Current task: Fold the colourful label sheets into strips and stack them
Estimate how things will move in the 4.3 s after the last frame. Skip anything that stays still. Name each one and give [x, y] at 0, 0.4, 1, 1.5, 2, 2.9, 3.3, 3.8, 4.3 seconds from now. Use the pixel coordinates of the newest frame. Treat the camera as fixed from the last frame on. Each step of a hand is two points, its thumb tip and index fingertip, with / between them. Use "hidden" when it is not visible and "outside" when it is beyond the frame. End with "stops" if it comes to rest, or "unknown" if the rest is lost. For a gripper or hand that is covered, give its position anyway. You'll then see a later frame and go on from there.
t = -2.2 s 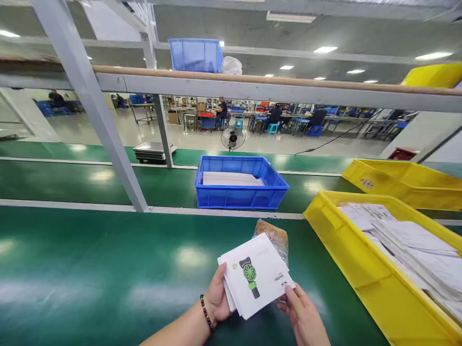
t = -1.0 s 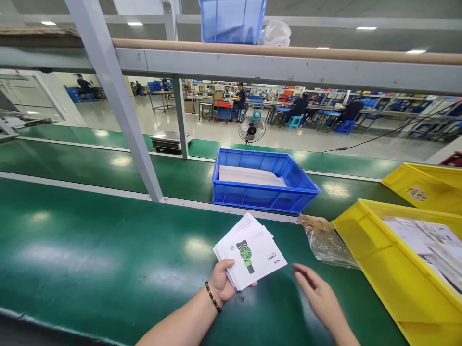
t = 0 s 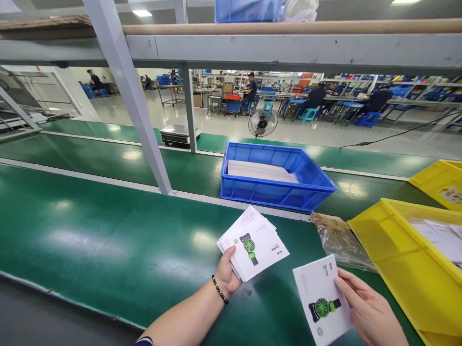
white label sheet with green print: [323, 301] [299, 309] [299, 309] [299, 309] hidden hidden hidden hidden hidden
white label sheet with green print: hidden [261, 249] [263, 253] [311, 274] [300, 311] hidden hidden hidden hidden
white label sheet with green print: hidden hidden hidden hidden hidden hidden [261, 251] [304, 269] [307, 319]
white label sheet with green print: hidden hidden hidden hidden hidden hidden hidden [252, 247] [267, 262]
left hand: [235, 246]/[247, 237] [243, 256]/[246, 234] [246, 258]/[245, 235] [242, 254]/[242, 233] [243, 255]/[245, 236] [243, 256]/[247, 239] [244, 257]/[245, 237] [240, 250]/[246, 236] [242, 252]/[249, 239]
right hand: [329, 273]/[326, 269] [286, 258]/[282, 263] [282, 260]/[281, 270] [326, 262]/[332, 263] [278, 266]/[274, 273] [281, 269]/[275, 272] [296, 261]/[292, 263] [318, 266]/[317, 263] [285, 274]/[279, 278]

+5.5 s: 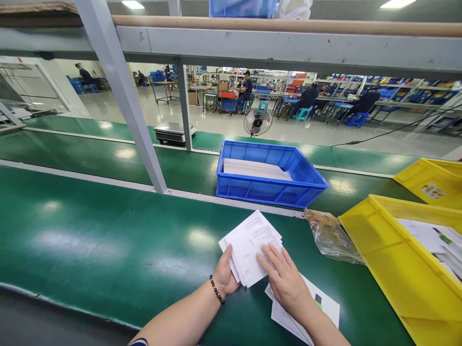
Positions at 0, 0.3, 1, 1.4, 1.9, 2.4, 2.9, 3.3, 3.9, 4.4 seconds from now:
stack of white label sheets with green print: [250, 249] [252, 250] [255, 258] [256, 267] [257, 267] [253, 256] [257, 266] [267, 274] [242, 244] [254, 246]
left hand: [232, 243]/[253, 241] [235, 245]/[253, 243] [234, 241]/[260, 243] [247, 256]/[261, 255] [245, 253]/[257, 254] [238, 247]/[247, 243] [237, 247]/[248, 242] [251, 268]/[265, 267] [236, 253]/[229, 227] [245, 251]/[233, 227]
right hand: [275, 269]/[256, 255] [276, 272]/[259, 264] [274, 270]/[261, 249] [260, 293]/[269, 251] [273, 275]/[271, 257] [349, 251]/[345, 241] [275, 261]/[272, 258] [277, 258]/[266, 254] [247, 247]/[241, 241] [261, 252]/[267, 229]

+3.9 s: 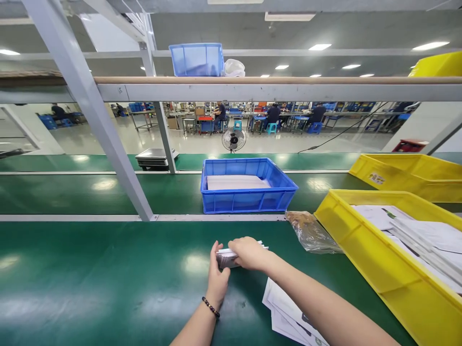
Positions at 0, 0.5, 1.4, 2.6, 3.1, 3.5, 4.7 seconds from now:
stack of white label sheets with green print: [232, 257] [245, 257] [246, 267] [241, 262] [240, 259] [251, 268] [245, 263]
white label sheet with green print: hidden hidden hidden [264, 273] [304, 300] [296, 302] hidden
left hand: [229, 267]/[218, 242] [236, 264]/[223, 242] [233, 267]/[244, 256] [238, 272]/[242, 260] [221, 256]/[234, 250] [237, 270]/[244, 262] [226, 260]/[246, 254]
right hand: [238, 259]/[232, 254] [252, 261]/[255, 237] [264, 256]/[259, 245] [286, 267]/[288, 273] [329, 297]/[327, 294] [292, 274]/[288, 268] [312, 290]/[313, 292]

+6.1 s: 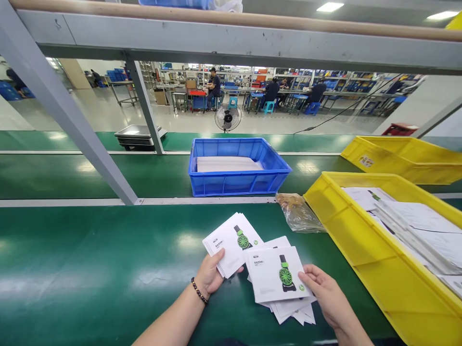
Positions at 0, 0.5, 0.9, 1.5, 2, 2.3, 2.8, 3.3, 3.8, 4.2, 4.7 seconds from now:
stack of white label sheets with green print: [232, 243] [233, 244] [236, 247] [241, 251] [229, 241] [241, 252] [233, 246] [238, 253] [239, 249] [237, 250] [244, 253]
left hand: [225, 250]/[230, 237] [220, 246]/[226, 238] [233, 260]/[237, 247] [223, 250]/[235, 245] [217, 244]/[224, 235] [224, 250]/[234, 246] [206, 239]/[235, 237] [228, 254]/[240, 251] [213, 241]/[239, 240] [227, 251]/[241, 247] [223, 248]/[240, 246]
right hand: [296, 271]/[301, 276] [301, 271]/[300, 265] [278, 264]/[274, 262] [305, 271]/[303, 269] [302, 271]/[302, 275] [301, 267]/[299, 265] [306, 271]/[307, 272] [275, 260]/[272, 265] [310, 273]/[308, 273] [277, 259]/[278, 267] [302, 270]/[299, 268]

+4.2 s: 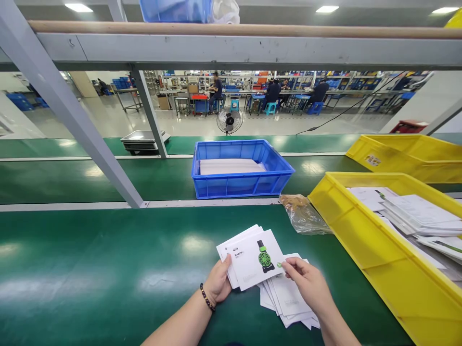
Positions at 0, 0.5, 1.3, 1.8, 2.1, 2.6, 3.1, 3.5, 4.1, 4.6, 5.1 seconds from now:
stack of white label sheets with green print: [241, 252] [247, 255] [253, 268] [267, 280] [262, 269] [249, 262] [268, 281] [291, 288] [272, 280] [264, 284] [274, 265]
left hand: [231, 252]/[245, 249] [227, 249]/[244, 247] [238, 259]/[248, 260] [242, 266]/[257, 267] [239, 259]/[250, 259] [234, 253]/[244, 253] [246, 267]/[257, 263] [248, 267]/[248, 254] [260, 260]/[256, 255] [283, 291]/[279, 275] [282, 275]/[273, 248]
right hand: [282, 260]/[283, 269] [307, 271]/[305, 270] [302, 271]/[294, 268] [285, 270]/[279, 261] [282, 264]/[283, 259] [309, 260]/[313, 265] [295, 274]/[287, 264] [325, 284]/[330, 269] [306, 288]/[302, 273] [305, 296]/[301, 272] [317, 287]/[310, 269]

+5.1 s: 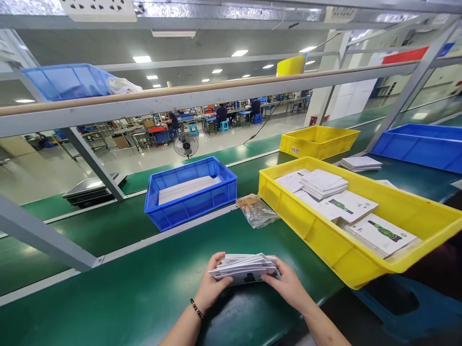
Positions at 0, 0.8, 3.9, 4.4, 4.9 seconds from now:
stack of white label sheets with green print: [244, 269] [254, 272] [193, 245] stops
second stack of white label sheets: [324, 183] [324, 183] [333, 191] [324, 175] [314, 171]
left hand: [233, 276]/[226, 253] [238, 259]/[233, 252] unknown
right hand: [262, 273]/[258, 259] [270, 260]/[267, 257] [315, 189]/[316, 183] [325, 180]/[330, 177] [324, 182]/[330, 169]

